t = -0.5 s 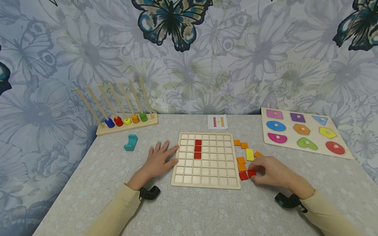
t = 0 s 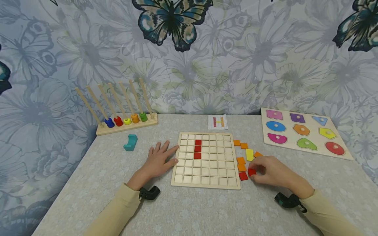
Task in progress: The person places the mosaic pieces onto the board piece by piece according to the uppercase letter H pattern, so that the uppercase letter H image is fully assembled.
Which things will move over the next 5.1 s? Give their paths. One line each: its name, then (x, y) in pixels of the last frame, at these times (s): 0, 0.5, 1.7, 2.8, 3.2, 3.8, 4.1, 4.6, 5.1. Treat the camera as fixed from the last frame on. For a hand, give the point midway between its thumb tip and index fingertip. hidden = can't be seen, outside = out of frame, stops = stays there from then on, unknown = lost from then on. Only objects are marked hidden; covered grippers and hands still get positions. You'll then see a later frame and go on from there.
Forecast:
red square mosaic tile: (252, 172) (252, 171) (228, 160) (205, 159) (201, 159) (197, 161) stops
right hand: (245, 175) (245, 174) (222, 163) (199, 161) (195, 161) (191, 163) stops

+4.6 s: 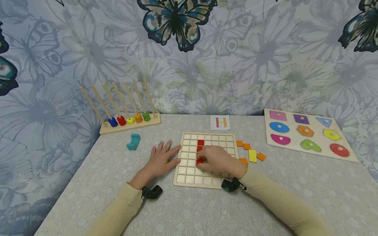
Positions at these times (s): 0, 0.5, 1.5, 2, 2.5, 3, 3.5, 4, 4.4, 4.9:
right hand: (193, 164) (194, 164) (217, 161) (237, 170) (241, 180) (242, 180) (242, 180) (242, 180) stops

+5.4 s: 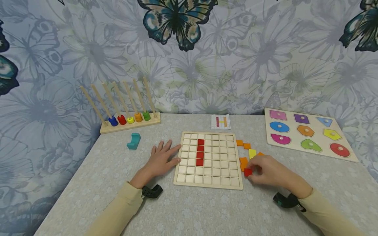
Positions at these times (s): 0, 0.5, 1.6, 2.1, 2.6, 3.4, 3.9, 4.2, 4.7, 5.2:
red square mosaic tile: (248, 172) (243, 169) (222, 164) (215, 163) (207, 165) (200, 168) stops
right hand: (242, 175) (237, 172) (217, 166) (210, 165) (203, 167) (196, 170) stops

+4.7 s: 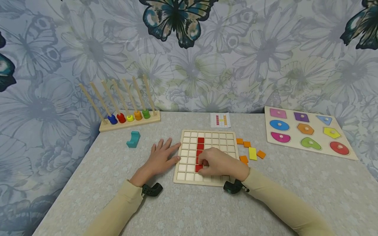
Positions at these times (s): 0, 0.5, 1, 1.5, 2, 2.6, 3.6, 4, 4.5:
right hand: (195, 169) (196, 168) (210, 161) (233, 156) (248, 157) stops

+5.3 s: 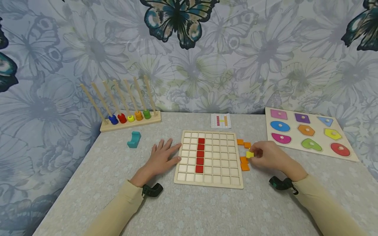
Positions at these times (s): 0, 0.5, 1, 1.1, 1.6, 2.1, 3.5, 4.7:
yellow square mosaic tile: (250, 155) (237, 151) (225, 150) (223, 149) (215, 151) (209, 154) stops
right hand: (245, 157) (233, 153) (221, 151) (219, 151) (210, 153) (205, 155) (205, 155) (248, 152)

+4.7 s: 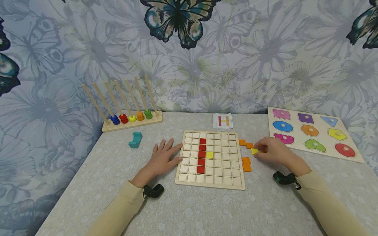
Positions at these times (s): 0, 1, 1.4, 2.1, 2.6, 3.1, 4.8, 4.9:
yellow square mosaic tile: (255, 151) (254, 153) (252, 154) (245, 154) (239, 151) (231, 150) (220, 154) (219, 154)
right hand: (250, 152) (249, 154) (247, 156) (241, 156) (234, 152) (226, 151) (215, 156) (214, 156)

